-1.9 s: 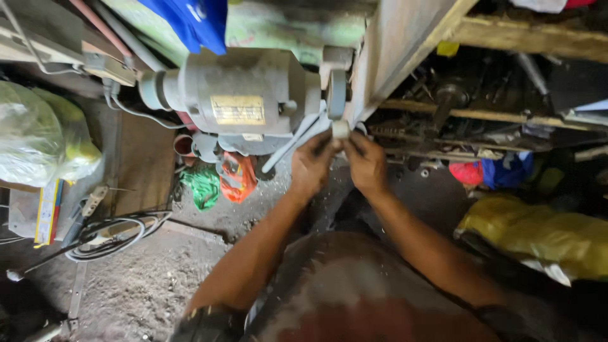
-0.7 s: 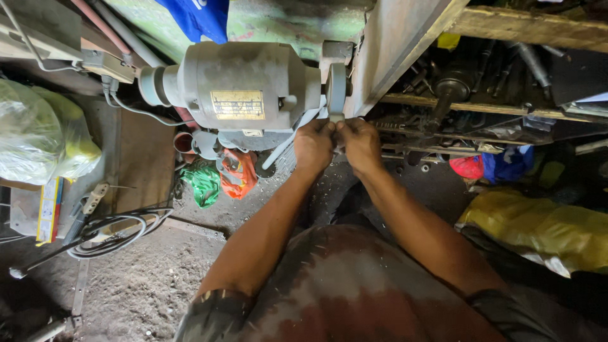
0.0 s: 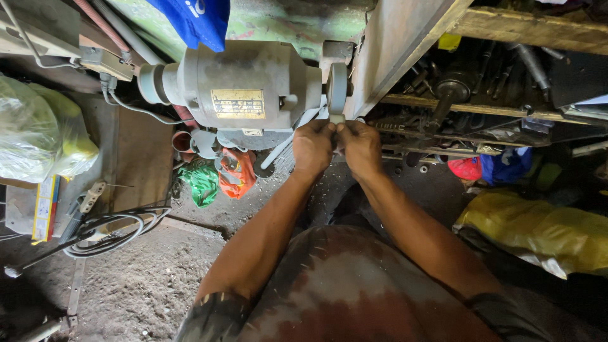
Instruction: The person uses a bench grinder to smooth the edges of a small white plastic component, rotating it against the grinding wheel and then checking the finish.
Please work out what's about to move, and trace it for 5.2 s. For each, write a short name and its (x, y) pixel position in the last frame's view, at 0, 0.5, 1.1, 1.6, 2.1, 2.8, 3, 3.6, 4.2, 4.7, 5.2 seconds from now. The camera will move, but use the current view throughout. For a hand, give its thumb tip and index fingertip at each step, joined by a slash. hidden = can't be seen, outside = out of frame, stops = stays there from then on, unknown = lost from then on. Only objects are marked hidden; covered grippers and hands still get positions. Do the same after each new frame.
small white plastic bushing: (336, 120) (338, 120) (343, 134) (341, 126) (335, 120) (337, 121) (338, 121) (353, 147) (346, 166) (351, 168) (328, 141)
left hand: (334, 126)/(334, 124) (338, 126)/(338, 123) (342, 144)/(341, 136) (339, 136)/(336, 129) (333, 126)/(332, 123) (337, 127)/(337, 123) (336, 128)/(335, 122) (348, 168)/(341, 146) (341, 177)/(343, 171) (344, 178)/(347, 162) (337, 150)/(330, 144)
right hand: (338, 126)/(336, 126) (338, 128)/(335, 129) (343, 146)/(340, 135) (342, 133)/(341, 138) (334, 127)/(333, 127) (338, 130)/(335, 131) (339, 130)/(335, 130) (363, 151)/(356, 150) (358, 165)/(349, 162) (364, 159)/(353, 159) (340, 158)/(342, 146)

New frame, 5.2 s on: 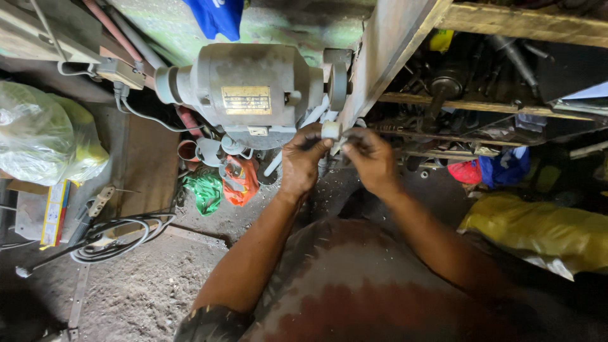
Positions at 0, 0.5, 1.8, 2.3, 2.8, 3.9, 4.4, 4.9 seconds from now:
small white plastic bushing: (331, 131) (333, 118) stops
left hand: (339, 139)/(332, 133) (335, 128)/(333, 121) (334, 120)/(332, 119) (333, 123)/(333, 120) (335, 125)/(336, 119) (334, 123)/(332, 126) (331, 117)/(329, 120) (340, 122)/(338, 119)
right hand: (342, 147)/(343, 135) (336, 127)/(333, 126) stops

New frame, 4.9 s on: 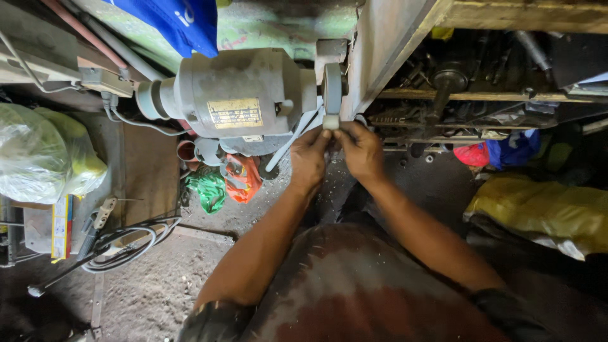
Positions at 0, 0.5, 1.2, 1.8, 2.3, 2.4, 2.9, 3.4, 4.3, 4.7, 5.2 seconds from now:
small white plastic bushing: (331, 123) (322, 140) (330, 134) (327, 119) (328, 121) (328, 122) (349, 144) (360, 171) (358, 219) (304, 238) (199, 289)
left hand: (338, 129)/(336, 125) (313, 146)/(322, 141) (328, 143)/(327, 135) (334, 123)/(331, 126) (332, 128)/(331, 126) (334, 128)/(332, 125) (328, 163)/(327, 154) (252, 143)/(249, 144) (368, 237)/(341, 209) (312, 258)/(287, 236) (210, 299)/(179, 276)
right hand: (334, 132)/(329, 129) (350, 150)/(350, 141) (338, 146)/(341, 130) (322, 125)/(326, 124) (326, 128)/(326, 125) (327, 130)/(325, 127) (354, 152)/(357, 147) (366, 181)/(367, 172) (367, 226)/(364, 215) (313, 240)/(310, 233) (210, 297)/(201, 289)

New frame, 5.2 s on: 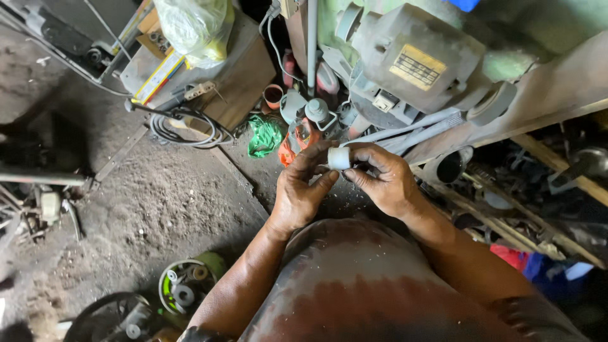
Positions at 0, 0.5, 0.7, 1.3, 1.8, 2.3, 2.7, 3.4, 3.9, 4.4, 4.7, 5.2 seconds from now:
small white plastic bushing: (339, 159) (291, 140) (282, 129) (292, 98) (167, 118) (0, 153) outside outside outside outside outside outside
left hand: (339, 174)/(329, 140) (286, 152)/(283, 129) (279, 139)/(278, 120) (299, 112)/(285, 90) (174, 129)/(155, 109) outside/(11, 144) outside outside outside outside outside outside
right hand: (345, 170)/(344, 159) (296, 151)/(299, 127) (280, 141)/(279, 106) (289, 109)/(284, 80) (171, 132)/(157, 104) (0, 169)/outside outside outside outside outside outside outside

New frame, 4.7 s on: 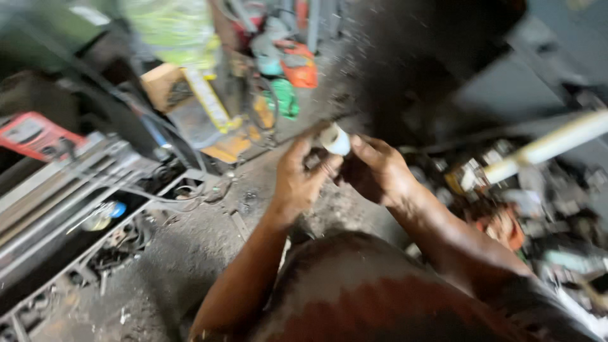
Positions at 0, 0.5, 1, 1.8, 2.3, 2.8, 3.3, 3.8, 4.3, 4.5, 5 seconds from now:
small white plastic bushing: (334, 140) (435, 156) (424, 188) (442, 269) outside outside outside outside outside outside outside
left hand: (339, 154)/(325, 124) (439, 176)/(429, 142) (423, 203)/(426, 177) (426, 255)/(447, 256) outside/(506, 341) outside outside outside outside outside outside
right hand: (349, 144)/(341, 149) (446, 199)/(430, 197) (441, 287)/(434, 287) outside outside outside outside outside outside outside outside

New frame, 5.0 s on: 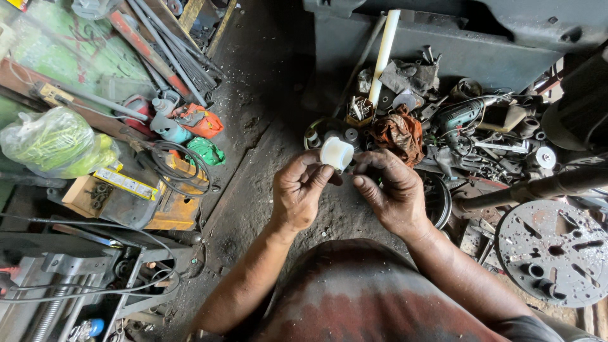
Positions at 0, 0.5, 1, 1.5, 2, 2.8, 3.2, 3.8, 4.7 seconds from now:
small white plastic bushing: (336, 154) (360, 157) (389, 151) (340, 129) (217, 70) outside outside outside outside
left hand: (331, 169)/(332, 158) (354, 172)/(355, 159) (383, 164)/(383, 156) (344, 144)/(338, 136) (215, 82)/(214, 78) outside outside outside outside
right hand: (353, 176)/(355, 165) (366, 173)/(368, 166) (394, 166)/(394, 160) (350, 137)/(347, 132) (224, 78)/(223, 76) outside outside outside outside

